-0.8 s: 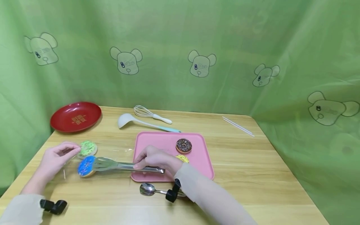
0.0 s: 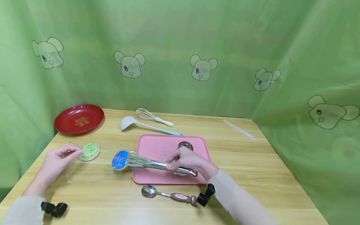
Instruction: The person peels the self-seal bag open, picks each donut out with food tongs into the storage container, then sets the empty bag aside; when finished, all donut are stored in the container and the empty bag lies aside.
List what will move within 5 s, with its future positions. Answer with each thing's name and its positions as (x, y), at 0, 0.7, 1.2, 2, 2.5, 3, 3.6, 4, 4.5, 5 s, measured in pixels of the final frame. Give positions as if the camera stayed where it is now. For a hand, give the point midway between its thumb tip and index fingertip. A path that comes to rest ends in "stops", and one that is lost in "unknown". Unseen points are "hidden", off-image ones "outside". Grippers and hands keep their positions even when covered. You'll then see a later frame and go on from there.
blue frosted donut: (121, 161) (154, 144) (156, 147) stops
metal food tongs: (161, 166) (188, 155) (190, 156) (185, 154) (167, 158) (152, 164) (130, 158) (123, 159) (119, 158) (125, 159)
right hand: (176, 165) (200, 155) (202, 157) (200, 156) (181, 160) (165, 163) (145, 158) (137, 159) (132, 158) (139, 159)

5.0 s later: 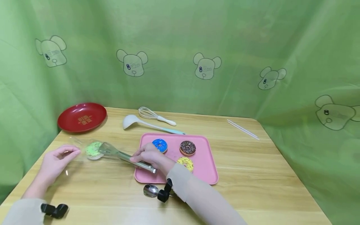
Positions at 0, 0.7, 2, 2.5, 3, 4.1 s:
green frosted donut: (95, 150) (112, 153) (155, 167) stops
metal food tongs: (127, 158) (148, 163) (191, 176) (206, 165) (240, 158) (248, 162)
right hand: (141, 158) (162, 162) (205, 175) (219, 165) (250, 161) (259, 166)

